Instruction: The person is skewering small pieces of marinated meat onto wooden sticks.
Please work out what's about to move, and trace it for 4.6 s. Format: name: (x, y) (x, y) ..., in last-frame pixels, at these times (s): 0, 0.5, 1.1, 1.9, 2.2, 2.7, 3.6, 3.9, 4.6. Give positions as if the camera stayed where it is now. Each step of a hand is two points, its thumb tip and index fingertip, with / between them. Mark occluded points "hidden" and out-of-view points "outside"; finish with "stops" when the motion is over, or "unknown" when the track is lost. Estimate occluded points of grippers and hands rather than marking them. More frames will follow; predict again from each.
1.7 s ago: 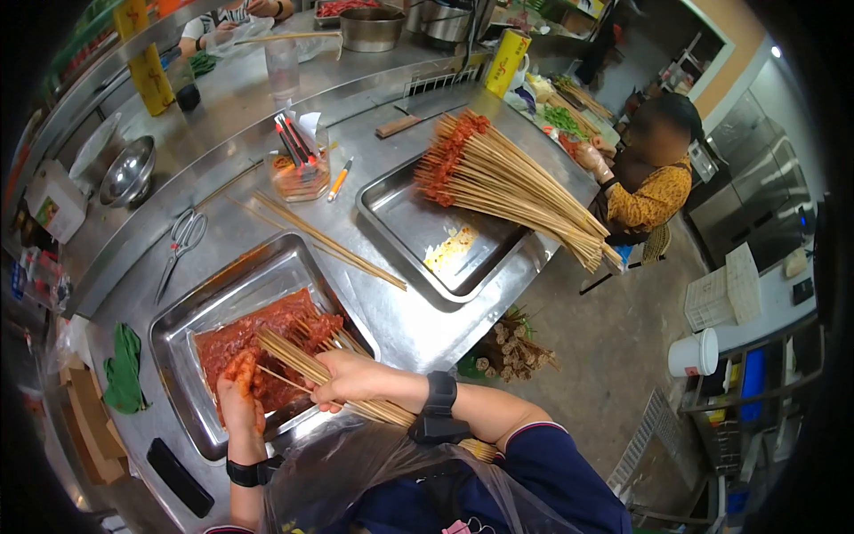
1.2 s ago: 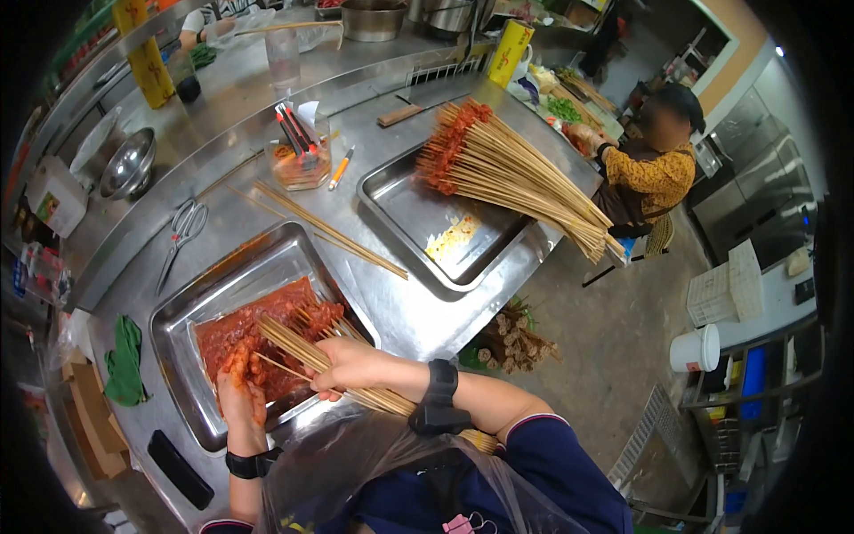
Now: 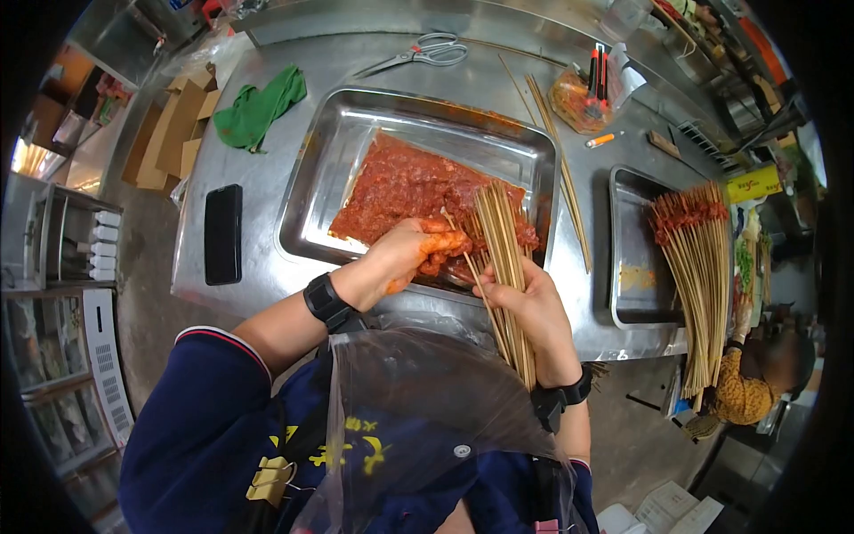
single wooden skewer: hidden hidden hidden (468, 255) (474, 263) (478, 278) hidden hidden hidden
piece of marinated meat: hidden hidden hidden (442, 198) (452, 213) (461, 239) hidden hidden hidden
piece of marinated meat: hidden hidden hidden hidden hidden hidden (439, 207) (451, 199) (459, 207)
left hand: (457, 232)/(463, 241) (467, 230)/(468, 238) (404, 220)/(410, 213) (431, 181)/(446, 200) (444, 202)/(457, 209) (463, 232)/(466, 241) (435, 222)/(435, 209) (444, 192)/(456, 189) (450, 197)/(462, 200)

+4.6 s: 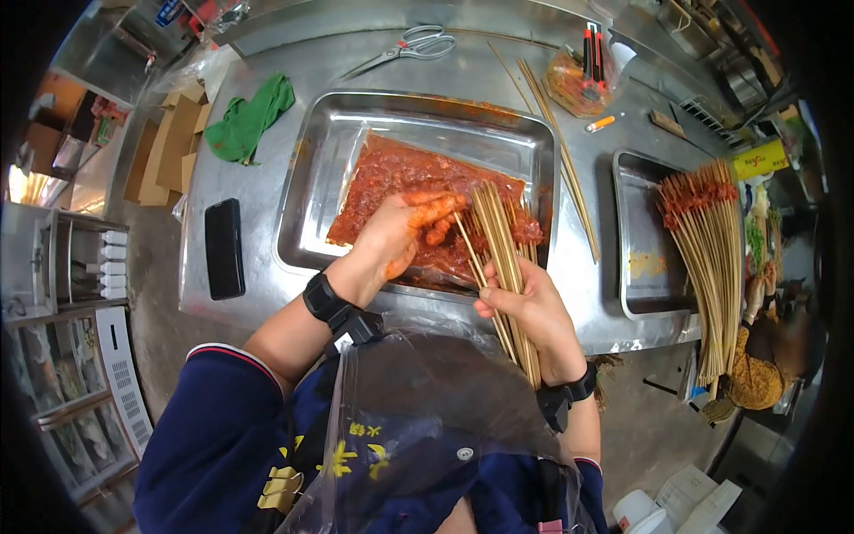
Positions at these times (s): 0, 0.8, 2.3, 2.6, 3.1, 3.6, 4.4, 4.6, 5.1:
bundle of bare wooden skewers: (508, 283) (510, 281) (530, 316) (526, 316) (520, 317) (510, 292) stops
piece of marinated meat: (454, 207) (467, 240) hidden hidden hidden hidden hidden hidden hidden
left hand: (443, 197)/(457, 199) (467, 230)/(466, 233) (442, 228)/(451, 222) (441, 223)/(448, 221) (433, 224)/(441, 219) (420, 221)/(417, 224) (422, 203)/(431, 207) (430, 217)/(440, 215) (427, 214)/(442, 210)
right hand: (484, 290)/(486, 273) (497, 285)/(489, 271) (514, 279)/(498, 260) (509, 282)/(495, 265) (504, 285)/(492, 258) (491, 288)/(489, 264) stops

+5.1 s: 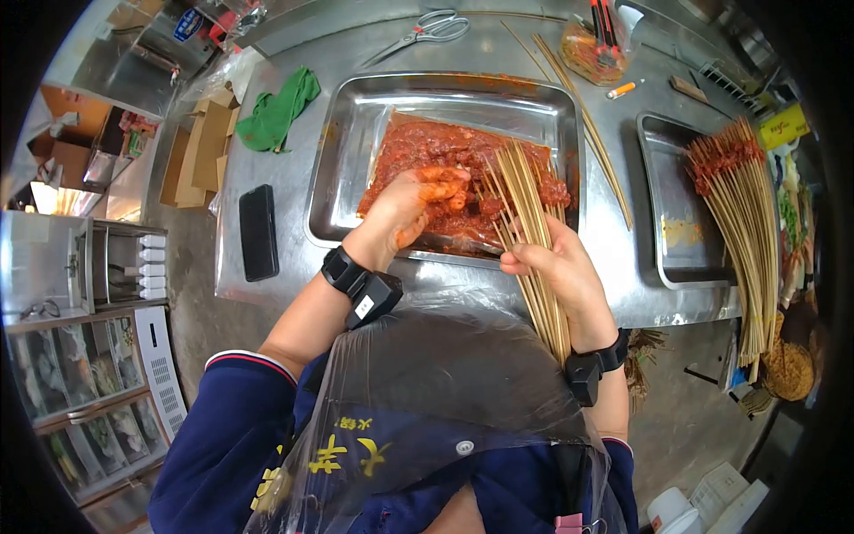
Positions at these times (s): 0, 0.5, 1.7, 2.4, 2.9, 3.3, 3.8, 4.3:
left hand: (451, 178)/(465, 174) (451, 168)/(468, 169) (434, 182)/(447, 172) (436, 171)/(447, 173) (429, 174)/(441, 161) (438, 193)/(441, 192) (446, 178)/(455, 175) (439, 160)/(449, 168)

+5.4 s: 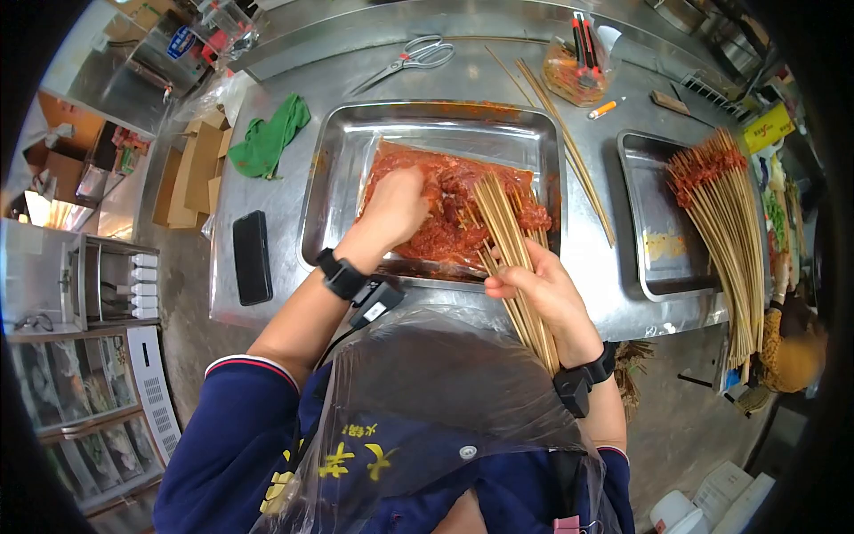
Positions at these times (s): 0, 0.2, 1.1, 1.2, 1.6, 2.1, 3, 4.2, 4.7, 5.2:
piece of marinated meat: hidden (426, 203) (433, 193) (431, 190) (426, 191) (433, 192) stops
left hand: (426, 194)/(425, 187) (433, 202)/(437, 203) (420, 186)/(437, 188) (417, 180)/(435, 185) (409, 180)/(428, 184) (417, 186)/(433, 186) (417, 191)/(436, 187) stops
right hand: (504, 265)/(494, 251) (498, 267)/(488, 254) (480, 276)/(484, 261) stops

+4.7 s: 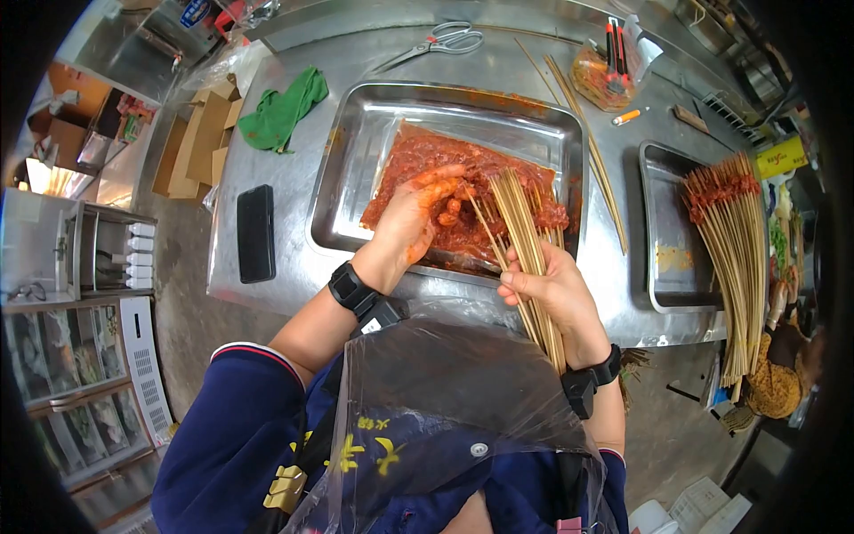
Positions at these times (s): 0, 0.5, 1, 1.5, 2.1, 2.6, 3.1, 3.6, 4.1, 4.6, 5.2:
piece of marinated meat: (464, 180) (463, 183) (463, 189) (464, 189) (460, 183) (455, 183) (459, 182) (461, 185) (451, 179) (412, 171) hidden
left hand: (448, 178)/(462, 173) (445, 180)/(462, 179) (454, 186)/(467, 183) (455, 184)/(468, 183) (449, 174)/(464, 186) (446, 174)/(460, 185) (447, 179)/(461, 180) (457, 181)/(471, 191) (441, 173)/(453, 174) (411, 167)/(421, 164) (328, 167)/(328, 167)

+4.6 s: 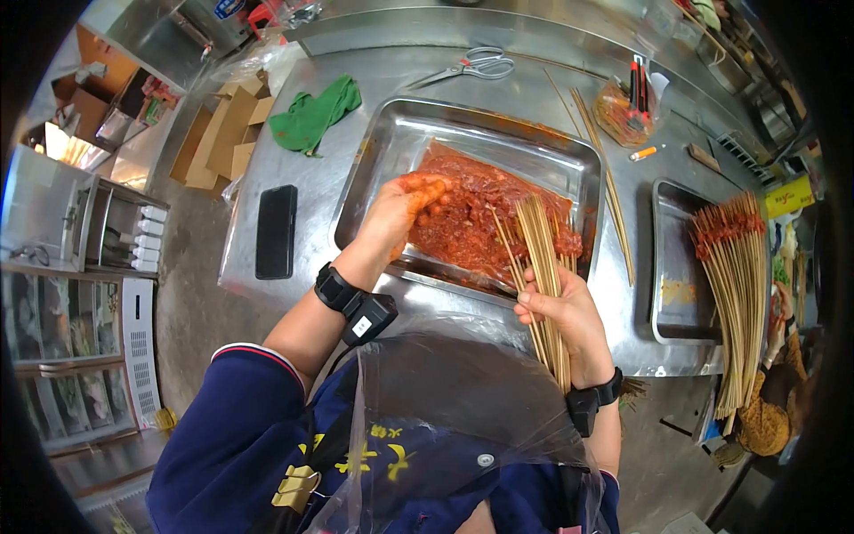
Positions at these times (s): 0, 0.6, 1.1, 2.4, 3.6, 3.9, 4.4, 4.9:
left hand: (442, 184)/(450, 183) (358, 176)/(358, 175) (414, 149)/(409, 147) (467, 190)/(480, 186) (495, 217)/(508, 225) (505, 232)/(515, 239) (484, 212)/(488, 208) (468, 220)/(470, 217)

